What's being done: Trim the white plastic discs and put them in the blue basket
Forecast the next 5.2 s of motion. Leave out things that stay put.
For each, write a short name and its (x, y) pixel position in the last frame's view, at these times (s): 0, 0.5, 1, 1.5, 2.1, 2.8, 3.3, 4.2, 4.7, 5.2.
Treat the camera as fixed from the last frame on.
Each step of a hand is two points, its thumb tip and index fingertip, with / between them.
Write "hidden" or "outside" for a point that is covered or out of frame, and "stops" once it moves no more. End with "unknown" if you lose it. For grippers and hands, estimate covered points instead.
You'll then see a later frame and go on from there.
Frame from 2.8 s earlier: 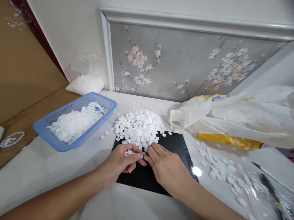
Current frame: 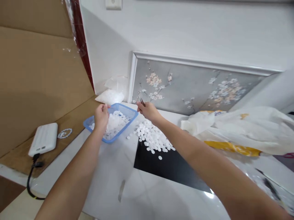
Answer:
small metal thread snips: (142, 103) (161, 130) (184, 165) (179, 167) (173, 170) (225, 160) (249, 159) (240, 158) (233, 157) (215, 154)
right hand: (137, 103)/(136, 111) (192, 154)/(186, 133) (189, 164)/(177, 145) (198, 178)/(175, 160) (177, 169)/(161, 153) (216, 163)/(203, 152) (235, 161)/(224, 150) (228, 160)/(219, 152) (220, 156)/(211, 151) (174, 142)/(174, 143)

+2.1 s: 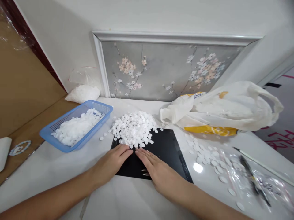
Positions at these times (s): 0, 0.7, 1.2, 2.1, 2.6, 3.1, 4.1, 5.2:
small metal thread snips: (146, 172) (196, 155) (218, 150) (211, 150) (204, 149) (187, 148) (158, 146) hidden
left hand: (127, 156)/(134, 155) (149, 213)/(146, 162) outside/(167, 170) (193, 216)/(173, 167) outside/(197, 195) outside (144, 151)/(146, 155) (146, 146)/(148, 146)
right hand: (151, 170)/(134, 155) (187, 159)/(175, 149) (205, 153)/(195, 143) (200, 153)/(190, 146) (192, 150)/(183, 145) (150, 139)/(150, 139) (149, 148)/(151, 153) (172, 137)/(167, 123)

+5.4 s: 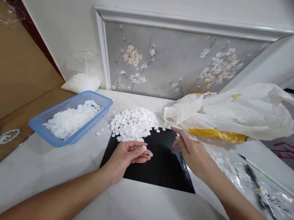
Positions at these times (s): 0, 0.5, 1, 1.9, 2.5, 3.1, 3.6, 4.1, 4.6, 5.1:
small metal thread snips: hidden (151, 150) (150, 150) (150, 151) (174, 138) (169, 145) (167, 147) (172, 144) (169, 147) (149, 145)
left hand: (146, 147)/(146, 145) (146, 146)/(147, 148) (148, 148)/(148, 150) (149, 150)/(149, 151) (135, 135)/(147, 145) (147, 150)/(149, 151) (148, 151)/(150, 152) (145, 145)/(144, 147) (136, 146)/(139, 150) (136, 143)/(136, 143)
right hand: (179, 138)/(173, 124) (157, 155)/(149, 139) (156, 155)/(148, 142) (156, 156)/(147, 145) (168, 135)/(168, 142) (162, 141)/(160, 145) (160, 143)/(159, 147) (168, 145)/(170, 150) (166, 146)/(162, 149) (144, 149)/(143, 151)

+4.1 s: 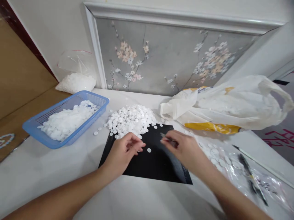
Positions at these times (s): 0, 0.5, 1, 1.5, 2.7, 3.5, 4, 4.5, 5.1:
small metal thread snips: (168, 139) (165, 143) (144, 140) (148, 136) hidden hidden (167, 144) stops
left hand: (143, 142)/(142, 144) (134, 143)/(137, 148) (134, 141)/(134, 141) (135, 147)/(136, 147) (128, 127)/(130, 135) (131, 146)/(134, 149) (127, 139)/(128, 139) (134, 147)/(134, 147) (130, 145)/(132, 147)
right hand: (165, 141)/(167, 146) (163, 142)/(159, 145) (142, 146)/(141, 148) (145, 141)/(146, 146) (144, 145)/(143, 146) (145, 142)/(146, 144) (138, 141)/(139, 146) (141, 139)/(143, 139) (141, 145)/(141, 149)

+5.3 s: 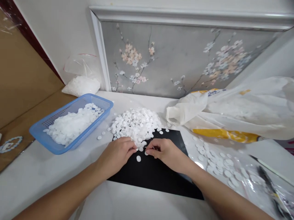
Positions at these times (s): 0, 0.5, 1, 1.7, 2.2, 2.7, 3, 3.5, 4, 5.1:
handful of white plastic discs: hidden hidden hidden (147, 158) (148, 154) (157, 155) (153, 155) (148, 155) (149, 156) (153, 149)
left hand: (135, 149)/(137, 154) (135, 149)/(135, 155) (133, 144)/(128, 146) (134, 159)/(133, 159) (132, 161)/(131, 163) (134, 150)/(139, 154) (138, 153)/(139, 153) (136, 156)/(137, 157) (127, 138)/(125, 135) (126, 142)/(129, 145)
right hand: (148, 151)/(148, 155) (152, 146)/(149, 146) (149, 150)/(149, 149) (140, 159)/(139, 163) (143, 157)/(141, 159) (151, 158)/(150, 163) (147, 161)/(147, 160) (143, 161)/(142, 161) (144, 161)/(145, 163) (145, 153)/(144, 153)

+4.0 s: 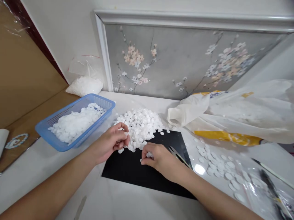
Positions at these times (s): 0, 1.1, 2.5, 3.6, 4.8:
handful of white plastic discs: (150, 155) (154, 149) (162, 151) (153, 151) (156, 145)
left hand: (128, 137)/(127, 134) (128, 141)/(130, 145) (133, 159)/(134, 161) (127, 151)/(130, 151) (137, 148)/(132, 150)
right hand: (144, 161)/(146, 162) (146, 152)/(145, 152) (157, 157)/(160, 158) (143, 153)/(145, 157) (154, 149)/(152, 147)

